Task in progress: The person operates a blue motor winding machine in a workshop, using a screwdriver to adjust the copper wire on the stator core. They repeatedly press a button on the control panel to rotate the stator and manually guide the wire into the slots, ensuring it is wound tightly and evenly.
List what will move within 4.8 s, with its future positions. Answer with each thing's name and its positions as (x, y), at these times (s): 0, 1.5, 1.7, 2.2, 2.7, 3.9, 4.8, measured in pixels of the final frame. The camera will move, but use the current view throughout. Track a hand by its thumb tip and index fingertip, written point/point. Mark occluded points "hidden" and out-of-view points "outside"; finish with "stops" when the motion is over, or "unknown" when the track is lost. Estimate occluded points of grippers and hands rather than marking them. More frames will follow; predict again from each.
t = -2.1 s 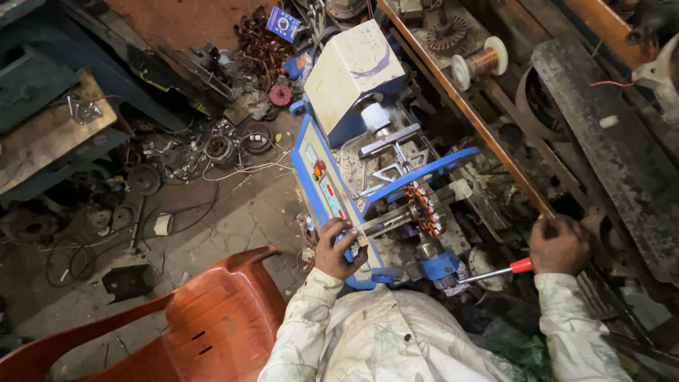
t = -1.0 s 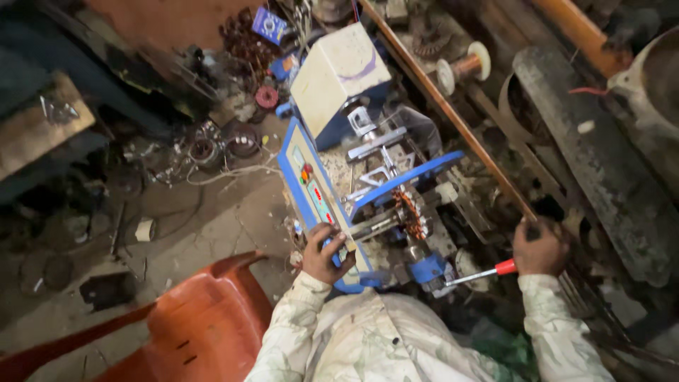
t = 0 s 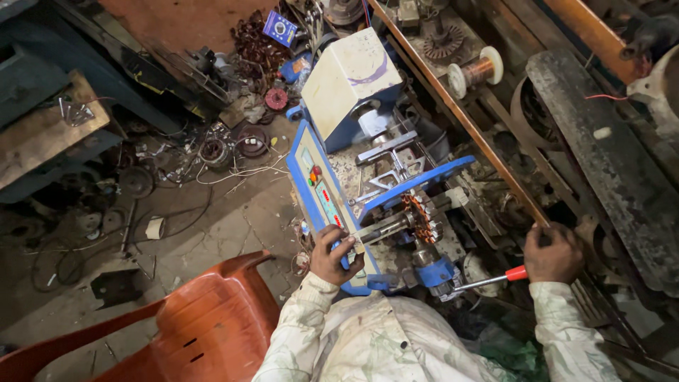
left hand: (358, 255)/(351, 239) (358, 253)/(351, 235) (359, 252)/(352, 235) (359, 252)/(352, 235) (357, 252)/(351, 235) (359, 252)/(354, 233) (327, 205)/(341, 206)

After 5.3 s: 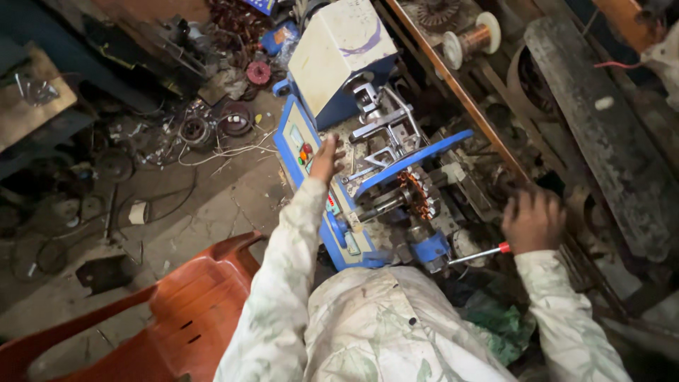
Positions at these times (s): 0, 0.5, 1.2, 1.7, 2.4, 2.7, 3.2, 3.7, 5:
red-handled metal lever: (482, 255) (482, 255) (482, 255) (482, 255) (482, 255) (491, 251) (472, 269) (448, 268) (465, 269)
bent metal winding arm: (397, 102) (429, 87) (428, 98) (417, 86) stops
left hand: (330, 136)/(338, 136) (355, 106)/(336, 90) (365, 116)/(355, 105) (423, 157)/(429, 144) (430, 170)/(424, 152) (426, 180)/(419, 159) (422, 180)/(419, 154) (421, 179)/(418, 156) (418, 173)/(421, 152)
right hand: (513, 201)/(520, 192) (444, 165)/(422, 152) (427, 169)/(427, 156) (442, 170)/(434, 154) (487, 182)/(492, 171) (526, 215)/(517, 220) (512, 247)/(500, 255) (449, 273)/(459, 274) (480, 238)/(490, 244)

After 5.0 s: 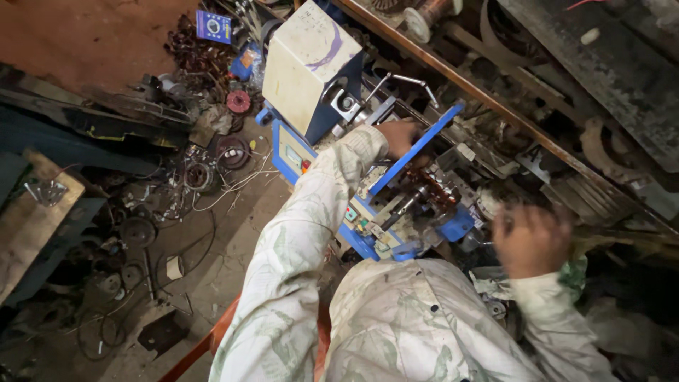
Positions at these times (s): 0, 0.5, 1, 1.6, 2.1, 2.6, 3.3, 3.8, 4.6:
red-handled metal lever: (496, 244) (529, 230) (529, 230) (529, 230) (529, 230) (513, 217) stops
left hand: (423, 163)/(420, 140) (427, 154)/(417, 140) (429, 152)/(424, 140) (440, 147)/(432, 134) (430, 149)/(427, 138) (423, 144)/(427, 133) (416, 72)/(408, 55) (317, 206)/(312, 195) (361, 149)/(366, 141)
right hand: (502, 212)/(514, 214) (446, 182)/(431, 180) (441, 178)/(430, 180) (438, 173)/(427, 179) (438, 175)/(431, 174) (524, 168)/(539, 178) (525, 163)/(538, 176) (525, 163)/(537, 174) (535, 163)/(545, 174)

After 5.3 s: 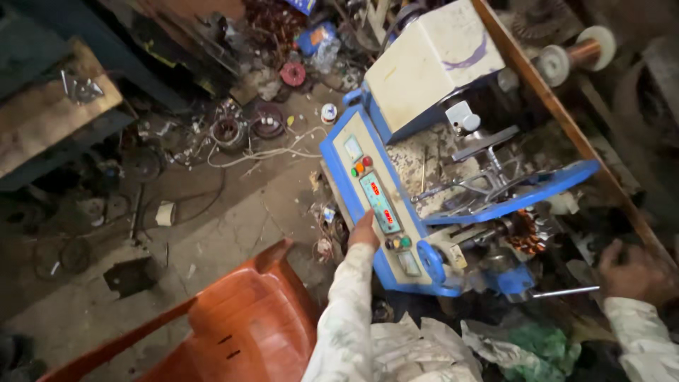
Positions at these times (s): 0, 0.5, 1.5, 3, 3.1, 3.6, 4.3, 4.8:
red-handled metal lever: (578, 291) (589, 287) (584, 286) (585, 281) (584, 277) (586, 280) (580, 274) (580, 268)
small blue handwheel: (431, 262) (431, 262) (431, 262) (438, 253) (438, 249) (438, 250) (431, 245) (431, 244)
left hand: (372, 230)/(372, 203) (380, 205)/(364, 176) (380, 207)/(367, 176) (446, 246)/(439, 206) (445, 246)/(439, 206) (452, 242)/(439, 206) (450, 238)/(432, 203) (447, 238)/(434, 202)
right hand: (620, 243)/(629, 255) (626, 246)/(631, 260) (624, 247)/(633, 256) (632, 235)/(638, 253) (630, 235)/(636, 254) (629, 236)/(634, 254) (617, 230)/(625, 246) (619, 217)/(613, 225)

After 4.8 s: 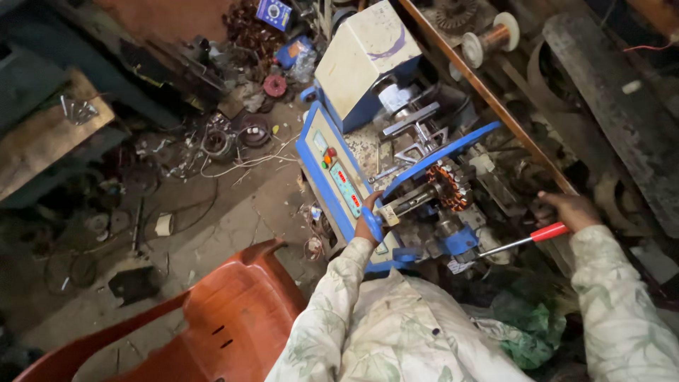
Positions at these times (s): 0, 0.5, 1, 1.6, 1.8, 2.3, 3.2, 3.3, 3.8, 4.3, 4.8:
left hand: (397, 224)/(382, 192) (399, 226)/(382, 194) (395, 225)/(375, 195) (402, 230)/(382, 195) (401, 233)/(381, 197) (398, 228)/(379, 193) (387, 244)/(376, 208) (389, 245)/(371, 205) (390, 247)/(371, 204) (392, 248)/(371, 208) (394, 243)/(376, 212)
right hand: (542, 193)/(540, 202) (555, 207)/(563, 210) (538, 208)/(553, 205) (543, 201)/(563, 199) (541, 202)/(560, 204) (543, 204)/(559, 206) (546, 203)/(562, 209) (545, 203)/(562, 209) (545, 201)/(557, 206) (546, 203)/(555, 210) (556, 197)/(565, 208)

